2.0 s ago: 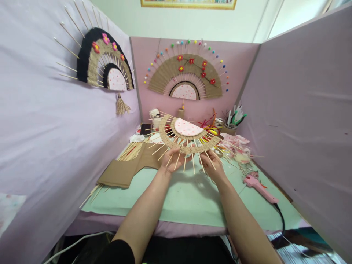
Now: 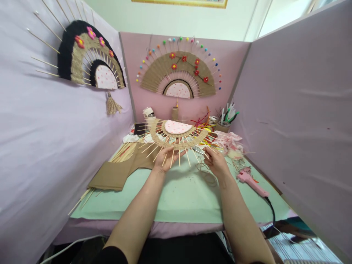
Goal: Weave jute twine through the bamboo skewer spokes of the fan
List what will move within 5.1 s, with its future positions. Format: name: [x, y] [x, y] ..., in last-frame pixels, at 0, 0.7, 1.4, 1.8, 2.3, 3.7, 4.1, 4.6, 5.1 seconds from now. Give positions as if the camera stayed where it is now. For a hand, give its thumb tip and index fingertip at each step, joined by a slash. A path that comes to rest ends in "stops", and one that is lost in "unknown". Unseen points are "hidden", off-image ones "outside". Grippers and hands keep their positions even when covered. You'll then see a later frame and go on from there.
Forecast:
half-woven bamboo skewer fan: [177, 136] [176, 135] [169, 135] [167, 135] [165, 135] [187, 144] [196, 136] [186, 140] [175, 135]
jute twine strand: [206, 170] [206, 174] [206, 174] [206, 177] [206, 176] [206, 178] [206, 180] [203, 172] [208, 178]
left hand: [175, 147]/[176, 135] [160, 141]/[169, 136] [156, 140]/[165, 134] [157, 141]/[162, 134] [157, 141]/[162, 134] [164, 140]/[180, 139] [182, 151]/[188, 143] [184, 147]/[187, 139] [181, 146]/[178, 136]
right hand: [205, 147]/[205, 150] [201, 150]/[201, 155] [200, 157]/[200, 154] [202, 158]/[208, 155] [205, 154]/[207, 152] [204, 152]/[201, 152] [209, 149]/[205, 146] [197, 153]/[193, 152] [208, 146]/[203, 147]

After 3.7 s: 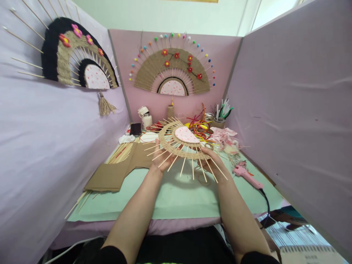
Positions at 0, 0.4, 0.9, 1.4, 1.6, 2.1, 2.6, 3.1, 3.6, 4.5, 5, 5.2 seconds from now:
half-woven bamboo skewer fan: [183, 142] [191, 134] [181, 138] [170, 133] [169, 133] [169, 134] [157, 134] [157, 132] [169, 133] [165, 131] [157, 129] [155, 129]
left hand: [160, 139]/[176, 137] [177, 149]/[183, 141] [179, 145]/[183, 137] [176, 144]/[173, 134] [176, 143]/[173, 134] [175, 143]/[172, 134] [168, 140]/[161, 133] [168, 140]/[157, 132] [175, 143]/[170, 133] [176, 144]/[169, 133] [172, 142]/[158, 133] [170, 142]/[157, 133]
right hand: [200, 149]/[196, 149] [204, 146]/[200, 143] [192, 150]/[189, 149] [203, 142]/[199, 143] [203, 143]/[199, 143] [202, 143]/[199, 144] [197, 156]/[200, 150] [197, 152]/[201, 148] [203, 146]/[206, 144] [196, 150]/[196, 148] [194, 151]/[190, 150] [192, 153]/[187, 149]

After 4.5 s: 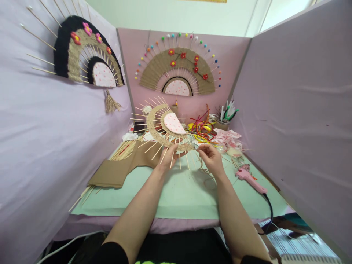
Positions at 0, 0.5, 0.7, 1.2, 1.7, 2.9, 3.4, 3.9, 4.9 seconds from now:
half-woven bamboo skewer fan: [168, 131] [161, 128] [159, 128] [151, 130] hidden [161, 133] [181, 141] [209, 126] [202, 129]
jute twine strand: [206, 172] [205, 175] [202, 172] [192, 161] [198, 164] [181, 156] [181, 156] [181, 156] [182, 166]
left hand: [179, 144]/[172, 132] [175, 142]/[162, 132] [174, 141]/[161, 132] [169, 140]/[158, 132] unknown
right hand: [199, 150]/[199, 148] [197, 152]/[193, 150] [195, 153]/[190, 149] [191, 156]/[189, 150] [209, 148]/[205, 150] [193, 153]/[193, 146] [195, 139]/[185, 139] [209, 134]/[210, 131] [203, 138]/[204, 135]

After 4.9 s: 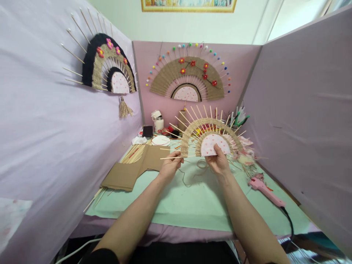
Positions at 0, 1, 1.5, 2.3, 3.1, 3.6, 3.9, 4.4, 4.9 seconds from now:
half-woven bamboo skewer fan: [213, 135] [213, 137] [212, 137] [213, 137] [213, 139] [214, 140] [209, 142] [201, 144] [209, 140]
jute twine strand: [192, 172] [191, 173] [191, 175] [191, 174] [188, 168] [188, 164] [185, 166] [184, 178] [189, 173]
left hand: [183, 155]/[184, 154] [183, 158]/[180, 161] [174, 154]/[176, 157] [172, 155]/[173, 156] [170, 152]/[171, 154] [169, 150]/[167, 151] [169, 151]/[167, 154] [184, 156]/[180, 156] [180, 155]/[183, 161]
right hand: [214, 144]/[215, 141] [213, 145]/[215, 141] [214, 145]/[215, 141] [214, 145]/[216, 142] [214, 146]/[215, 142] [216, 146]/[218, 142] [214, 147]/[214, 143] [205, 149]/[205, 145] [211, 147]/[213, 144]

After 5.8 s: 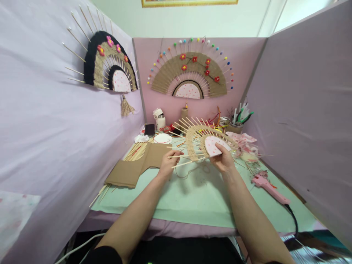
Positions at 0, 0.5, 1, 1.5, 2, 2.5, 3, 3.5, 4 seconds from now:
half-woven bamboo skewer fan: [210, 139] [204, 142] [206, 142] [207, 143] [206, 145] [202, 146] [203, 144] [201, 145] [200, 147]
jute twine strand: [188, 172] [184, 173] [180, 166] [177, 152] [177, 152] [180, 171] [184, 173] [183, 175] [182, 175]
left hand: [180, 151]/[183, 154] [176, 149]/[174, 154] [168, 147]/[168, 150] [164, 146]/[162, 144] [166, 146]/[164, 145] [180, 152]/[179, 150] [178, 154]/[179, 146] [180, 154]/[179, 156] [180, 154]/[180, 156]
right hand: [214, 144]/[215, 140] [210, 147]/[209, 141] [213, 146]/[212, 141] [214, 147]/[213, 142] [213, 148]/[210, 143] [208, 149]/[204, 144] [210, 148]/[207, 143] [208, 149]/[206, 143] [207, 149]/[205, 144]

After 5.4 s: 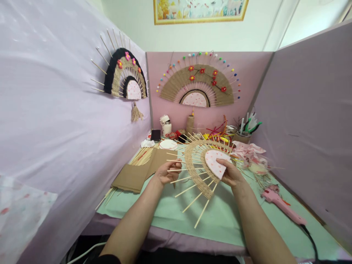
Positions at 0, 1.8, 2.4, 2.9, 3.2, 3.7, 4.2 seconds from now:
half-woven bamboo skewer fan: [207, 159] [205, 163] [205, 159] [221, 148] [204, 154] [186, 167] [190, 173]
jute twine strand: [186, 183] [186, 185] [183, 184] [201, 172] [200, 166] [200, 158] [203, 167]
left hand: [179, 161]/[178, 162] [189, 162]/[187, 162] [186, 162]/[185, 160] [196, 168]/[195, 158] [186, 156]/[194, 156] [177, 152]/[179, 153] [183, 157]/[183, 155]

